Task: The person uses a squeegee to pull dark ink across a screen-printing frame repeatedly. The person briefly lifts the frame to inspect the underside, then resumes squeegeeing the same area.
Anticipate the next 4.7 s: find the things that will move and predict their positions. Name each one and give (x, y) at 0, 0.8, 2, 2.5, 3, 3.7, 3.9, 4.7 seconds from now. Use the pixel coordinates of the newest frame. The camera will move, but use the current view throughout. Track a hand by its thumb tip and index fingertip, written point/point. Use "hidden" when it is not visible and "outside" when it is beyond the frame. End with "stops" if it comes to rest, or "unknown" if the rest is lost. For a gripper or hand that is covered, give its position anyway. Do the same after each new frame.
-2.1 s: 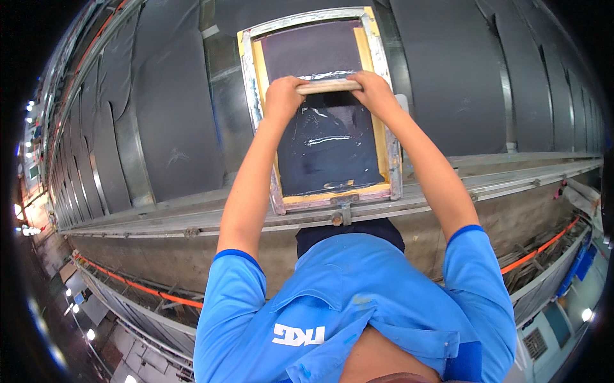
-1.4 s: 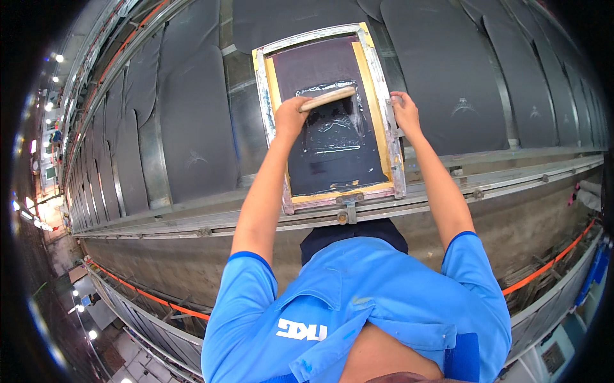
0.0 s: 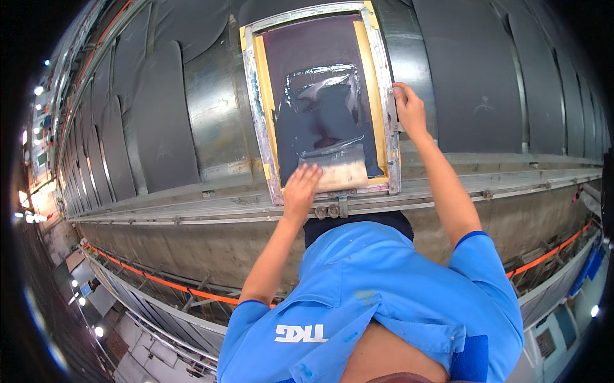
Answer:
wooden squeegee: (336, 175) (334, 135) (329, 159) (207, 179) (192, 181) (194, 193) (185, 151) (179, 145)
metal screen-printing frame: (322, 105) (324, 101) (316, 103) (188, 132) (183, 135) (181, 144) (168, 150) (168, 150)
left hand: (309, 183)/(320, 167) (303, 141)/(312, 125) (303, 174)/(307, 155) (195, 196)/(192, 181) (182, 197)/(180, 183) (181, 199)/(181, 188) (172, 162)/(173, 152) (170, 154)/(171, 143)
right hand: (395, 91)/(397, 87) (363, 139)/(355, 121) (390, 69)/(392, 66) (225, 113)/(229, 109) (207, 127)/(207, 122) (220, 122)/(224, 116) (199, 125)/(200, 109) (192, 148)/(187, 137)

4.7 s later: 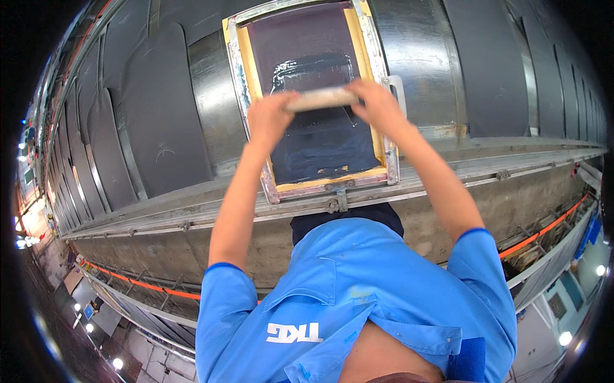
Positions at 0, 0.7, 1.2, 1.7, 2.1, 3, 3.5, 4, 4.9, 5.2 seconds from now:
wooden squeegee: (321, 99) (302, 152) (315, 81) (323, 173) (313, 116) (319, 86) (327, 141) (311, 68) (193, 183) (189, 192)
metal screen-printing frame: (315, 101) (315, 101) (313, 90) (313, 97) (314, 102) (312, 95) (312, 95) (313, 92) (179, 136) (179, 135)
left hand: (289, 112)/(297, 95) (298, 174)/(292, 157) (312, 114)/(304, 90) (302, 193)/(306, 172) (290, 135)/(291, 120) (288, 98)/(294, 81) (296, 151)/(304, 135) (289, 89)/(290, 72) (187, 197)/(183, 184) (181, 207)/(178, 195)
right hand: (355, 105)/(349, 88) (361, 120)/(361, 96) (389, 68)/(388, 62) (395, 73)/(393, 69) (389, 80)/(393, 70) (352, 90)/(345, 75) (360, 144)/(352, 128) (387, 72)/(389, 67) (223, 107)/(229, 102) (217, 106)/(222, 102)

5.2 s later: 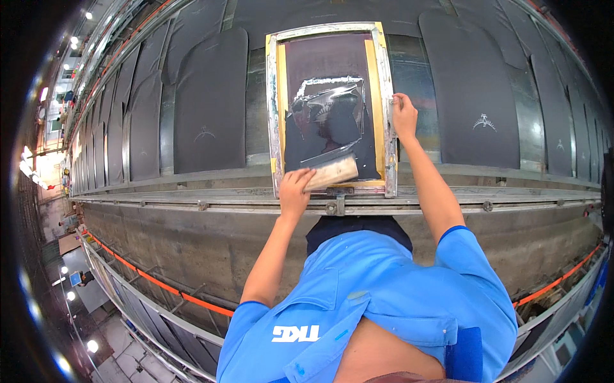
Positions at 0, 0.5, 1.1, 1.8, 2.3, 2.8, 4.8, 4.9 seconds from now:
wooden squeegee: (329, 173) (337, 116) (338, 151) (340, 151) (334, 91) (288, 173) (214, 124) (216, 107)
metal screen-printing frame: (330, 110) (329, 111) (329, 111) (329, 111) (336, 113) (284, 112) (209, 130) (209, 130)
left hand: (307, 189)/(314, 172) (312, 125)/(319, 113) (311, 153)/(320, 140) (313, 152)/(321, 143) (315, 103)/(317, 92) (268, 187)/(273, 168) (203, 133)/(204, 123) (204, 117)/(206, 109)
right hand: (394, 97)/(394, 96) (374, 104)/(379, 89) (364, 156)/(358, 138) (368, 160)/(361, 143) (400, 99)/(399, 97) (348, 90)/(350, 89) (230, 127)/(225, 117) (230, 111)/(228, 104)

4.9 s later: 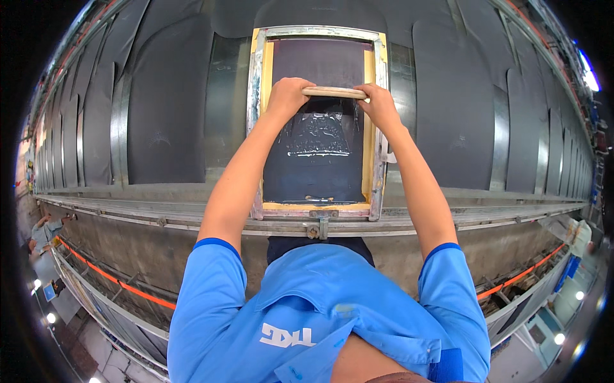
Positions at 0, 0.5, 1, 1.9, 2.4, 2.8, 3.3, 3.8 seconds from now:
wooden squeegee: (333, 93) (324, 179) (321, 115) (172, 184) (174, 174) (171, 116) (168, 154) (170, 154)
metal screen-printing frame: (319, 123) (319, 123) (318, 122) (165, 135) (169, 137) (157, 138) stops
left hand: (307, 99)/(313, 89) (295, 177)/(306, 166) (294, 127)/(304, 110) (159, 197)/(160, 183) (159, 182)/(162, 171) (156, 126)/(160, 115) (155, 160)/(157, 148) (156, 160)/(160, 148)
right hand: (358, 105)/(355, 95) (351, 187)/(352, 168) (393, 112)/(393, 108) (216, 117)/(219, 114) (217, 123)/(225, 114) (186, 123)/(185, 110) (188, 161)/(180, 143) (188, 163)/(183, 147)

